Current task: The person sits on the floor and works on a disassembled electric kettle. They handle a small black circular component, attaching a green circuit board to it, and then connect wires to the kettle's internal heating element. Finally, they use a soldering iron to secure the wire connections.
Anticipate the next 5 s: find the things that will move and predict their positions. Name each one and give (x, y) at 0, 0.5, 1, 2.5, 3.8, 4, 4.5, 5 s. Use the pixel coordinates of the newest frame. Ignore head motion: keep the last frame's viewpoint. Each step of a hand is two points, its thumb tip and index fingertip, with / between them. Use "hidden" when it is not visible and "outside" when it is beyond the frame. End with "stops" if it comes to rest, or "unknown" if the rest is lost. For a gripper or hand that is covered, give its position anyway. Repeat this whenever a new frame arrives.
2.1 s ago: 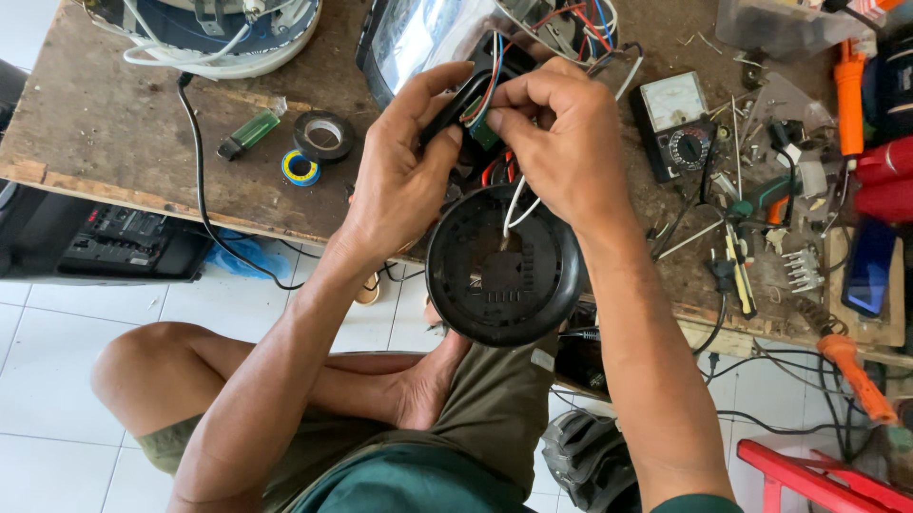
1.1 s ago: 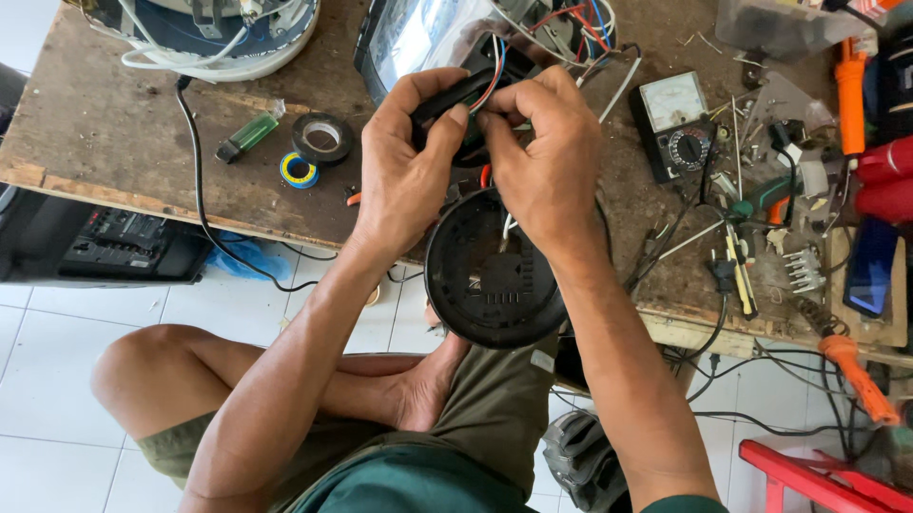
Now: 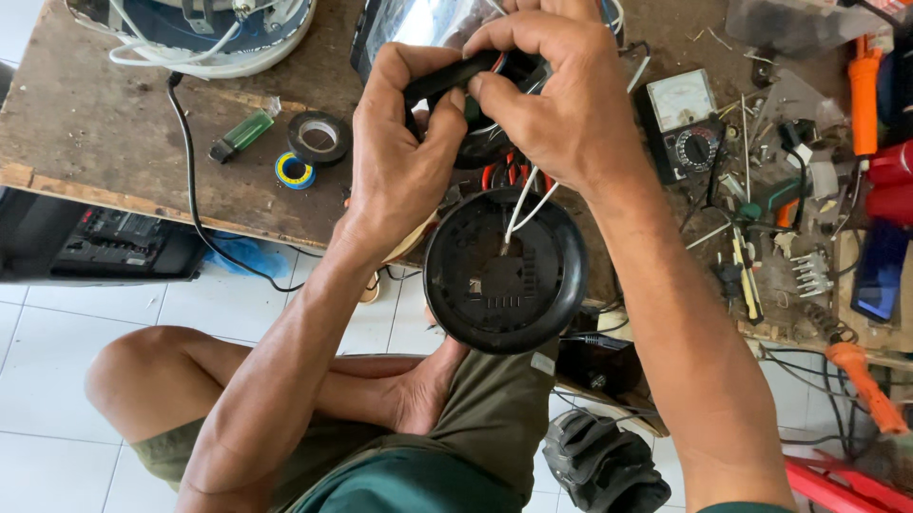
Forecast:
black control panel: (454, 78) (460, 79) (448, 84) (516, 128) (485, 80) (488, 75) (485, 79) (481, 72)
shiny steel kettle body: (435, 26) (435, 26) (435, 26) (435, 26) (447, 20) (448, 14) stops
left hand: (450, 95)/(456, 67) (456, 93)/(469, 63) (455, 93)/(454, 66) (488, 137)/(483, 107) (475, 130)/(439, 67) (483, 120)/(453, 53) (497, 108)/(452, 44) (470, 122)/(436, 64)
right hand: (483, 83)/(468, 56) (492, 82)/(482, 59) (514, 132)/(505, 95) (554, 129)/(563, 108) (525, 67)/(526, 76) (520, 56)/(522, 59) (505, 42)/(521, 42) (539, 58)/(532, 32)

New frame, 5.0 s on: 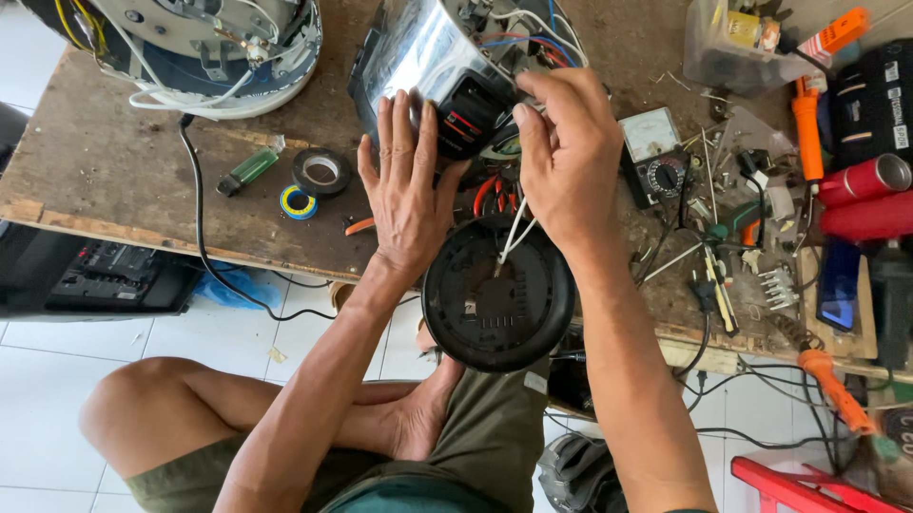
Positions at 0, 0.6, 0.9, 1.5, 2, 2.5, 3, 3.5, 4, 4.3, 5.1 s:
round black base cover: (498, 294) (498, 294) (498, 294) (498, 294) (498, 294) (498, 294) (498, 294) (498, 294) (498, 294) (498, 294) (517, 273)
left hand: (462, 157)/(432, 107) (449, 178)/(422, 121) (448, 182)/(423, 123) (431, 219)/(415, 155) (86, 309)/(101, 309) (114, 308)/(92, 277) (115, 305)/(104, 270) (106, 312)/(93, 272) (108, 313)/(90, 269) (110, 313)/(91, 267) (188, 266)/(189, 242)
right hand: (524, 103)/(518, 82) (482, 93)/(507, 80) (482, 91)/(507, 75) (454, 105)/(504, 84) (278, 368)/(278, 362) (488, 381)/(489, 382) (480, 389)/(479, 381) (475, 386)/(475, 374) (477, 387)/(476, 378) (477, 386)/(477, 377) (540, 326)/(541, 307)

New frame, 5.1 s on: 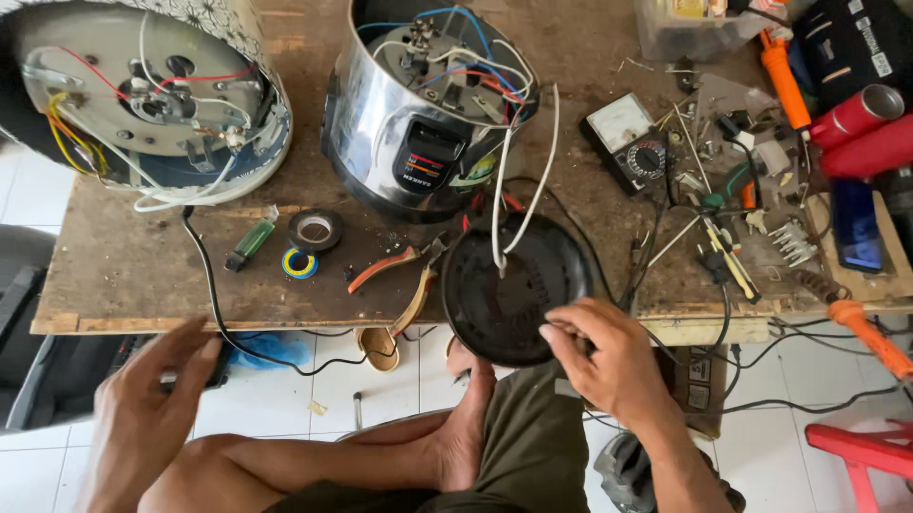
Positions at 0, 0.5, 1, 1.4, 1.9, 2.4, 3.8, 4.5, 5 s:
shiny steel kettle body: (425, 111) (436, 105) (451, 118) (433, 138) (435, 144) (429, 149) (422, 136) (402, 133) (370, 126)
round black base cover: (518, 289) (509, 297) (463, 319) (443, 315) (426, 336) (428, 342) (481, 350) (513, 290) (514, 297)
left hand: (212, 348)/(210, 325) (414, 69)/(367, 42) (380, 136)/(383, 50) (348, 156)/(338, 77) (342, 169)/(335, 89) (336, 149)/(330, 78) (331, 152)/(315, 91) (310, 166)/(290, 120) (292, 179)/(275, 146)
right hand: (547, 338)/(546, 319) (586, 310)/(601, 285) (519, 374)/(522, 337) (485, 373)/(489, 354) (483, 370)/(487, 345) (488, 359)/(486, 355) (550, 317)/(547, 323) (587, 283)/(596, 267) (615, 359)/(619, 342)

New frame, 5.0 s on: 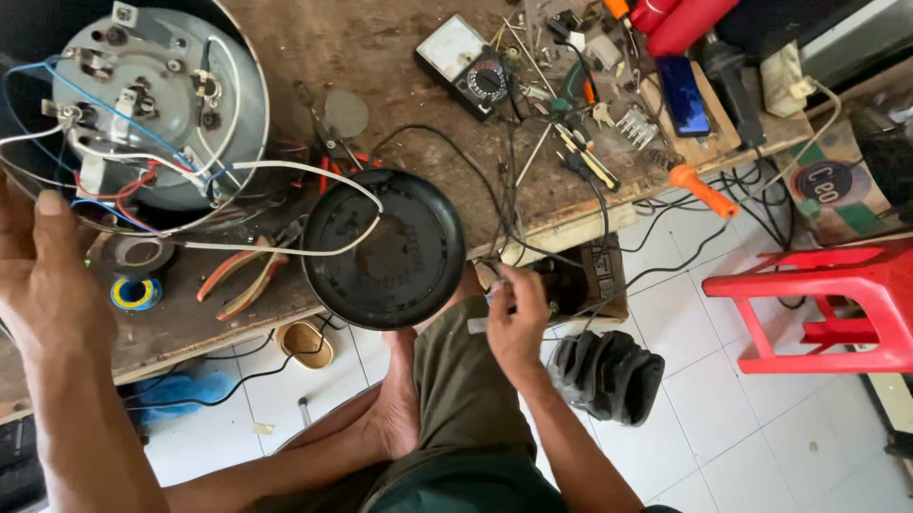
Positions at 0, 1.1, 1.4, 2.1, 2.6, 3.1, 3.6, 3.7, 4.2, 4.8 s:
shiny steel kettle body: (131, 114) (184, 107) (165, 103) stops
left hand: (51, 202)/(10, 167) (150, 218)/(39, 181) (235, 236)/(138, 166) (236, 213)/(243, 220) (246, 214)/(260, 213) (255, 213)/(260, 215) (253, 210)/(261, 211) stops
right hand: (501, 284)/(500, 267) (203, 239)/(216, 232) (239, 217)/(248, 223) (253, 231)/(245, 220) (298, 204)/(294, 217) (265, 216)/(258, 211) (301, 195)/(294, 207) (290, 199)/(278, 181) (265, 206)/(265, 206) (285, 208)/(280, 195)

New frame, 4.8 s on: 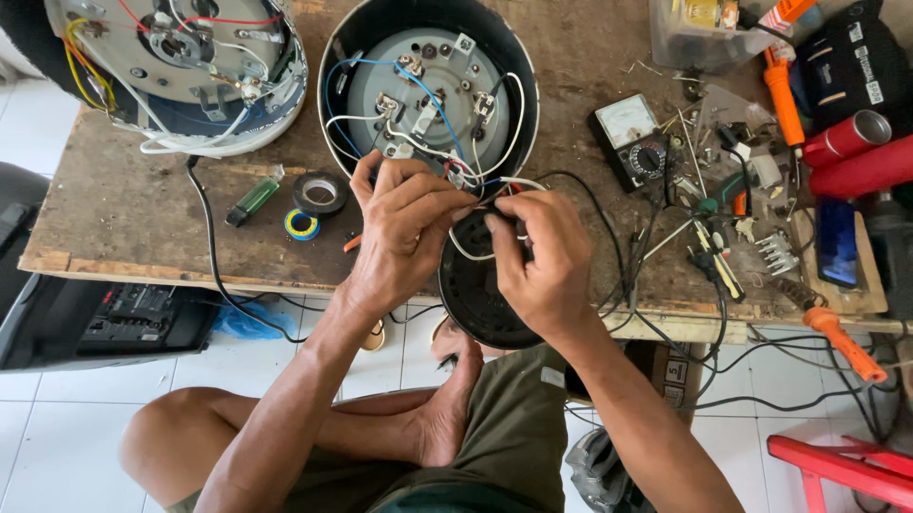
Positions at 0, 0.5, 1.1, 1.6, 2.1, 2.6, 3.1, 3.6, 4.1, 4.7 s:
blue and yellow solder spool: (301, 224) (301, 224) (301, 224) (301, 224) (301, 224) (301, 224) (301, 224) (301, 224) (303, 218) (248, 256)
left hand: (469, 203)/(477, 202) (470, 200)/(479, 198) (475, 204)/(483, 201) (479, 205)/(487, 197) (480, 203)/(481, 200) (471, 201)/(477, 203) (436, 196)/(443, 190) (395, 210)/(376, 180) (319, 230)/(294, 190) (235, 241)/(247, 235)
right hand: (493, 209)/(498, 198) (487, 200)/(481, 197) (490, 218)/(487, 206) (499, 200)/(498, 196) (495, 196)/(487, 193) (484, 204)/(481, 204) (453, 191)/(449, 192) (453, 198)/(448, 193) (519, 246)/(514, 239) (847, 341)/(877, 344)

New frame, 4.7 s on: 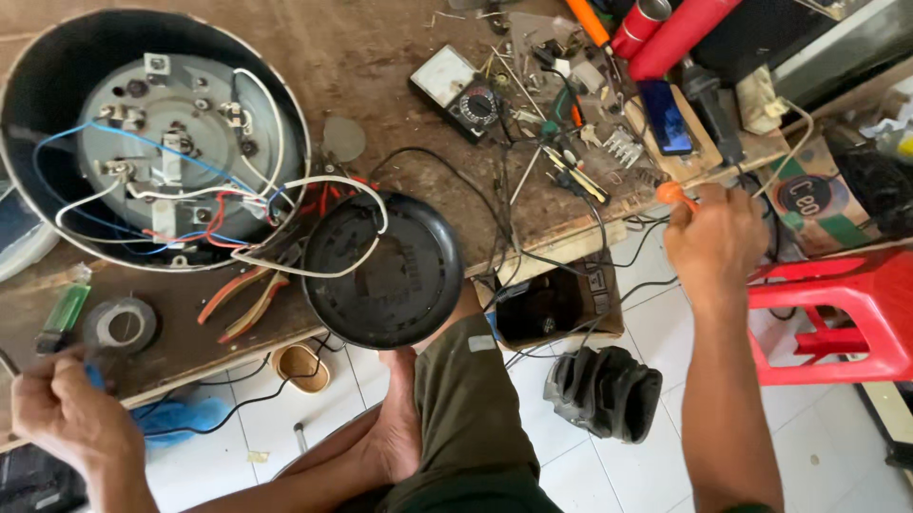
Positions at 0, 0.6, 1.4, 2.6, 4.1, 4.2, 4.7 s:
blue and yellow solder spool: (91, 378) (82, 402) outside hidden (195, 381) stops
orange-handled soldering iron: (676, 198) (688, 201) (603, 238) (428, 278) (330, 278) stops
left hand: (67, 369)/(81, 355) (56, 372)/(51, 393) outside (118, 405)/(111, 390) (195, 317)/(203, 316) stops
right hand: (685, 208)/(706, 201) (705, 204)/(709, 211) (629, 266)/(621, 259) (462, 290)/(461, 263) (410, 251)/(401, 238) (409, 249)/(397, 238) (410, 243)/(404, 233)

